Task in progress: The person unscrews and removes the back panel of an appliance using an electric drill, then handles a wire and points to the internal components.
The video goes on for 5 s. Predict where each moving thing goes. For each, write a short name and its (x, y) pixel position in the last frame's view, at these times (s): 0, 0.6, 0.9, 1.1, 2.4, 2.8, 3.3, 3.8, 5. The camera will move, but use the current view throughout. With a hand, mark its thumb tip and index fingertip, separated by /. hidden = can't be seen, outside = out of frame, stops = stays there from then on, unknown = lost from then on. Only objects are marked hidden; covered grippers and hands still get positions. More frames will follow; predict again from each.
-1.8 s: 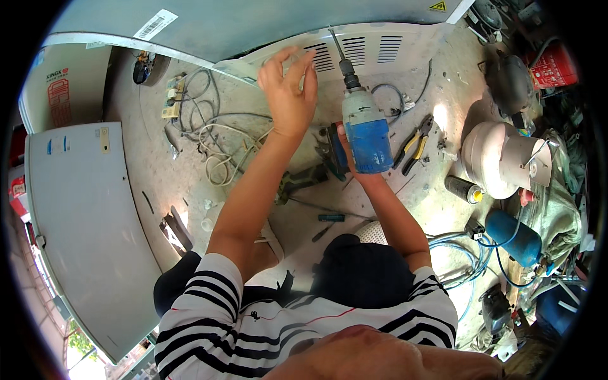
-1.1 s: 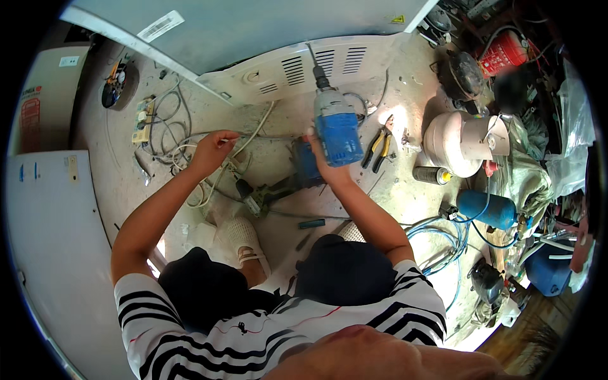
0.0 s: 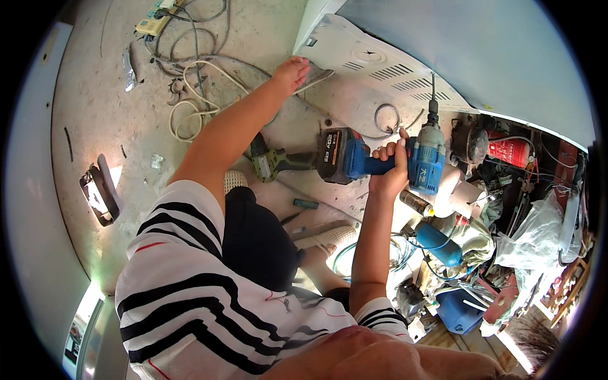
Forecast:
blue cordless impact drill: (418, 160) (412, 159) (412, 158) (412, 160) (404, 150) (405, 156) (422, 178) (403, 239) (387, 232)
left hand: (304, 62)/(304, 58) (298, 55)/(298, 56) (293, 54)/(291, 56) (294, 54)/(292, 55) (290, 55)/(286, 56) (289, 55)/(285, 56) (289, 53)/(288, 57) (313, 80)/(311, 76) (318, 61)/(306, 69)
right hand: (401, 142)/(401, 130) (398, 137)/(396, 130) (398, 139)/(392, 137) (398, 139)/(393, 139) (384, 133)/(388, 129) (387, 138)/(392, 136) (401, 169)/(399, 168) (381, 236)/(385, 229) (370, 235)/(376, 229)

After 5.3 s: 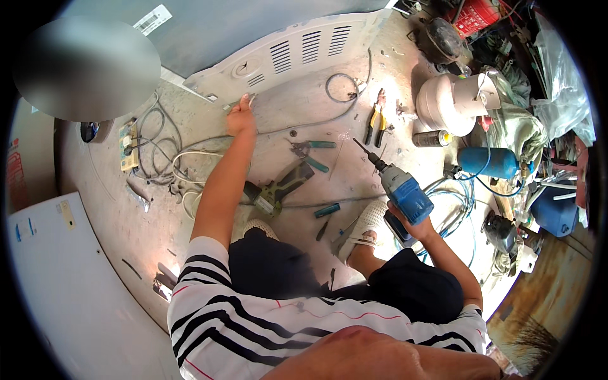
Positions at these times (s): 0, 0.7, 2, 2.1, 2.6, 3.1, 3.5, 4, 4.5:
blue cordless impact drill: (405, 194) (394, 191) (411, 204) (410, 204) (410, 200) (405, 202) (406, 198) (400, 189) (387, 134)
small metal screw: hidden hidden hidden hidden (371, 125) (368, 127) (368, 127) (353, 126) (309, 87)
left hand: (246, 95)/(248, 107) (253, 118)/(251, 113) (358, 163)/(360, 160) (364, 162)/(363, 161) (365, 122)/(370, 125) (365, 121)/(370, 124) (365, 122)/(370, 127) (352, 123)/(359, 126) (302, 81)/(313, 83)
right hand: (390, 208)/(391, 197) (387, 205)/(386, 196) (396, 211)/(400, 202) (397, 210)/(400, 202) (393, 205)/(395, 196) (387, 209)/(390, 197) (387, 205)/(389, 200) (386, 197)/(388, 190) (370, 154)/(371, 153)

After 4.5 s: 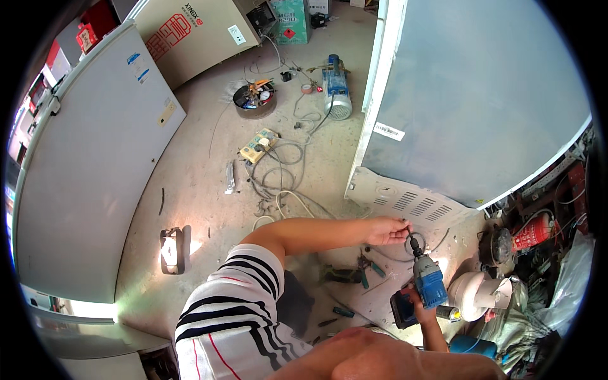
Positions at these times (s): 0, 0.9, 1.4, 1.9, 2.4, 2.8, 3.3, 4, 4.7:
blue cordless impact drill: (427, 282) (367, 254) (369, 270) (368, 274) (368, 274) (363, 274) (365, 274) (368, 271) (377, 271)
small metal screw: (408, 227) (343, 188) (368, 201) (368, 207) (370, 206) (364, 203) (366, 203) hidden hidden
left hand: (406, 221)/(411, 226) (343, 187)/(347, 186) (351, 187)/(352, 178) (352, 182)/(357, 168) (348, 172)/(365, 166) (350, 175)/(371, 170) (356, 177)/(373, 171) (361, 189)/(373, 179) (392, 215)/(376, 182)
right hand: (410, 288)/(410, 288) (345, 257)/(350, 251) (348, 263)/(348, 265) (348, 267)/(347, 271) (347, 267)/(350, 269) (340, 267)/(343, 267) (343, 268)/(346, 268) (345, 264)/(350, 261) (353, 263)/(351, 267)

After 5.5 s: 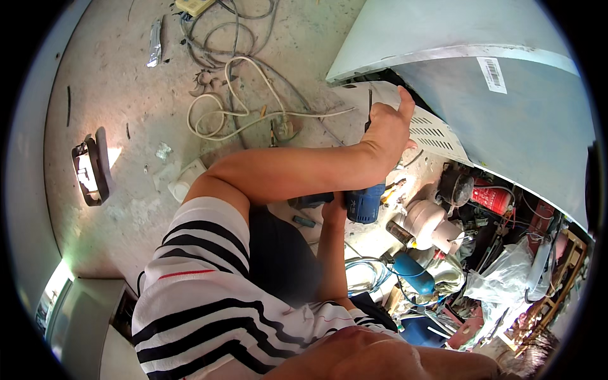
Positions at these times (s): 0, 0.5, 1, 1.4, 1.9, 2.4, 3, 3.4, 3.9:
blue cordless impact drill: (364, 201) (365, 202) (366, 202) (366, 205) (352, 203) (340, 200) (341, 197) (336, 194) (335, 199)
beige vented back panel: (416, 123) (420, 123) (421, 123) (423, 125) (417, 127) (418, 128) (421, 128) (425, 133) (415, 126)
left hand: (405, 146)/(400, 91) (406, 147)/(400, 92) (407, 148)/(401, 94) (408, 149)/(399, 96) (406, 149)/(393, 104) stops
right hand: (327, 192)/(331, 175) (329, 188)/(330, 178) (331, 185)/(335, 173) (328, 188)/(332, 173) (322, 181)/(320, 177) (311, 177)/(325, 166) (319, 179)/(340, 164) (314, 176)/(332, 164) (313, 182)/(318, 178)

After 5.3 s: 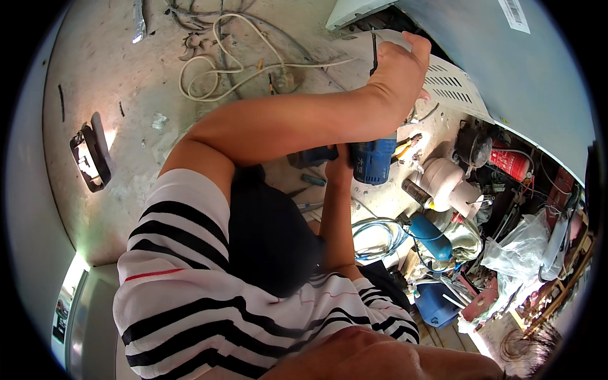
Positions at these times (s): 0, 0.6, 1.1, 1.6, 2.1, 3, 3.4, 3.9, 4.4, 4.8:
blue cordless impact drill: (371, 159) (373, 153) (373, 130) (376, 117) (369, 126) (367, 146) (370, 142) (367, 139) (363, 134) (358, 132)
beige vented back panel: (433, 74) (433, 75) (428, 71) (422, 64) stops
left hand: (416, 96)/(403, 43) (417, 90)/(404, 39) (402, 40)/(400, 29) outside (327, 40)/(330, 32) (319, 31)/(326, 23) (348, 45)/(352, 53) (345, 45)/(348, 49) (332, 40)/(334, 42) (323, 40)/(323, 43)
right hand: (337, 134)/(330, 141) (335, 132)/(330, 136) (343, 109)/(339, 109) (344, 101)/(348, 95) (338, 112)/(341, 106) (345, 132)/(342, 125) (348, 132)/(343, 126) (346, 130)/(340, 126) (342, 128)/(336, 128) (338, 129)/(330, 128)

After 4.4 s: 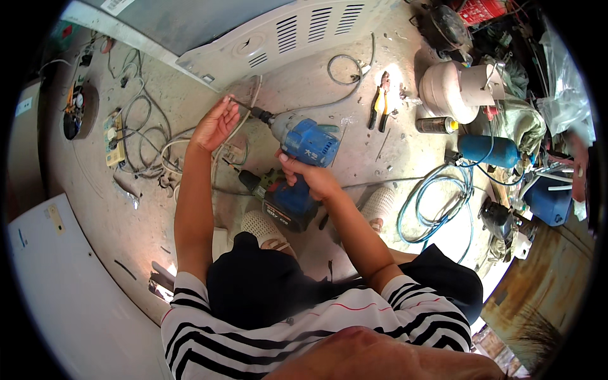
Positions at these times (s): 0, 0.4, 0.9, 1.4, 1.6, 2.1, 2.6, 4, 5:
blue cordless impact drill: (304, 142) (300, 143) (341, 130) (375, 91) (373, 86) (369, 85) (368, 87) (364, 86) (376, 87)
left hand: (224, 100)/(229, 98) (219, 107)/(224, 107) (238, 101)/(242, 103) stops
right hand: (280, 157)/(279, 160) (278, 160)/(277, 164) (310, 136)/(311, 131) (346, 86)/(340, 83) (343, 83)/(338, 81) (339, 83)/(333, 81) (339, 84)/(332, 82) (331, 82)/(327, 86) (343, 85)/(338, 83)

